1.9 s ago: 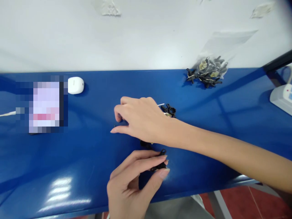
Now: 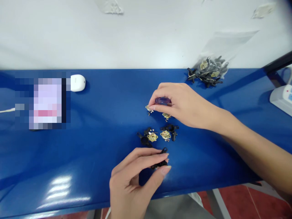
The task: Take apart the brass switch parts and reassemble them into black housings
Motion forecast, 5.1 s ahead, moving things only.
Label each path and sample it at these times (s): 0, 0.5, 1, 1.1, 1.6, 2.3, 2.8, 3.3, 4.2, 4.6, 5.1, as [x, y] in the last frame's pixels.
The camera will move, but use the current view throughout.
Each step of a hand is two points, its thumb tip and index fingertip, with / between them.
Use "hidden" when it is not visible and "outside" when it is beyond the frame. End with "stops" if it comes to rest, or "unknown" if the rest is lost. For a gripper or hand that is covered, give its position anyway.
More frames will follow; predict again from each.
purple-handled screwdriver: [163, 101] [160, 106] [155, 108] [155, 108] [156, 106] [198, 123] hidden hidden [210, 132] [199, 119] [173, 96]
black round switch housing: [161, 161] [161, 161] [161, 161] [161, 161] [161, 161] [160, 159] [160, 165] [163, 165] [166, 160] stops
small black plastic lever: hidden hidden hidden hidden hidden hidden hidden hidden [177, 129] [171, 120] [155, 100]
right hand: [152, 108]/[152, 110] [153, 114]/[151, 113] [150, 115]/[149, 113] [150, 115]/[149, 112] [151, 113]/[150, 112] [177, 131]/[173, 131] [171, 171]/[153, 161] [172, 170]/[159, 165] [179, 137]/[178, 129] [170, 126]/[171, 122] [154, 104]/[155, 104]

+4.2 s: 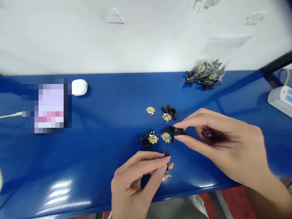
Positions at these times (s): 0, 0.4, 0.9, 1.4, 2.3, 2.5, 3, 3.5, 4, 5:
purple-handled screwdriver: [208, 134] [198, 121] [172, 99] [158, 95] [156, 97] [156, 97] [157, 98] [157, 97] [186, 109] [199, 124]
black round switch housing: [167, 162] [166, 161] [167, 163] [169, 162] [169, 162] [169, 162] [170, 162] [169, 162] [162, 164] [137, 118]
small black plastic lever: [176, 131] [169, 123] [154, 104] [148, 101] [145, 105] [145, 105] [146, 106] [146, 105] stops
left hand: [165, 166]/[173, 162] [166, 166]/[173, 164] [166, 167]/[174, 164] [165, 167]/[176, 165] [164, 167]/[177, 165] [165, 168]/[178, 167] [165, 168]/[177, 165] [166, 167]/[177, 165] [168, 169]/[168, 157] [143, 115]/[135, 107]
right hand: [179, 139]/[177, 131] [170, 128]/[171, 124] [154, 107]/[155, 107] [148, 103]/[148, 102] [145, 102]/[145, 106] [145, 102]/[145, 106] [146, 103]/[145, 107] [146, 102]/[145, 106] [166, 115]/[160, 117] [177, 126]/[176, 131]

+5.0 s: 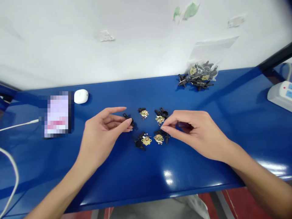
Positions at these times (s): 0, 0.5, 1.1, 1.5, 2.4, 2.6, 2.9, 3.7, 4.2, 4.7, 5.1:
purple-handled screwdriver: [184, 126] [183, 125] [189, 112] [186, 102] [182, 108] [181, 108] [182, 107] [184, 108] [179, 113] stops
black round switch housing: [131, 122] [137, 118] stops
left hand: [133, 119]/[128, 112] [140, 115]/[134, 109] [138, 120]/[137, 113] [138, 119]/[139, 112] [137, 123]/[137, 116] [142, 146]/[141, 136] [141, 150]/[138, 143] [144, 153]/[133, 142] [144, 146]/[141, 138] [145, 152]/[139, 139] [142, 150]/[136, 140]
right hand: [164, 129]/[165, 133] [165, 126]/[166, 130] [173, 112]/[173, 116] [187, 100]/[176, 103] [176, 108]/[175, 105] [176, 108]/[175, 105] [176, 108]/[176, 104] [177, 106]/[176, 103] [178, 106]/[174, 105] [176, 110]/[172, 108] [174, 112]/[170, 110]

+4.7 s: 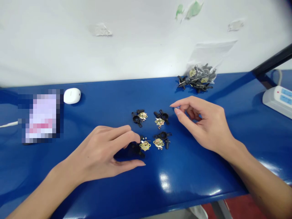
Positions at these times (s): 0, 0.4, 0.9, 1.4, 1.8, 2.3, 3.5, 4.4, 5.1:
black round switch housing: [163, 136] [163, 136] [163, 136] [163, 136] [163, 136] [162, 136] [162, 134] [164, 132] [149, 152]
left hand: [144, 159]/[138, 145] [141, 156]/[135, 146] [144, 156]/[136, 148] [142, 147]/[134, 149] [143, 144]/[136, 147] [142, 144]/[137, 146] [142, 143]/[137, 145] [141, 144]/[138, 145] [152, 159]/[161, 143]
right hand: [178, 112]/[173, 110] [176, 115]/[171, 112] [173, 116]/[168, 113] [172, 118]/[167, 114] [172, 121]/[166, 117] [167, 136]/[166, 137] [164, 138]/[163, 133] [165, 138]/[163, 131] [159, 157]/[160, 153]

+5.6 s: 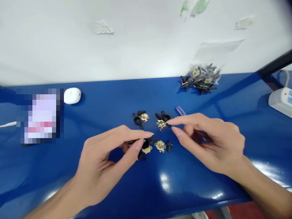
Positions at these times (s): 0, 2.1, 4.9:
black round switch housing: [144, 144] hidden [156, 168]
right hand: [177, 129]/[169, 128] [166, 143]/[166, 144] [166, 146]/[166, 147]

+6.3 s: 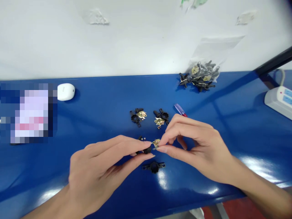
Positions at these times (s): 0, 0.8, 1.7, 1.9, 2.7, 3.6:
small black plastic lever: hidden [151, 150] [151, 154] [148, 149] [144, 142] [148, 148]
right hand: [161, 151]/[163, 150] [162, 152]/[161, 153] [168, 148]/[163, 147] [168, 136]/[165, 137] [163, 145]/[162, 147] [166, 146]/[164, 150]

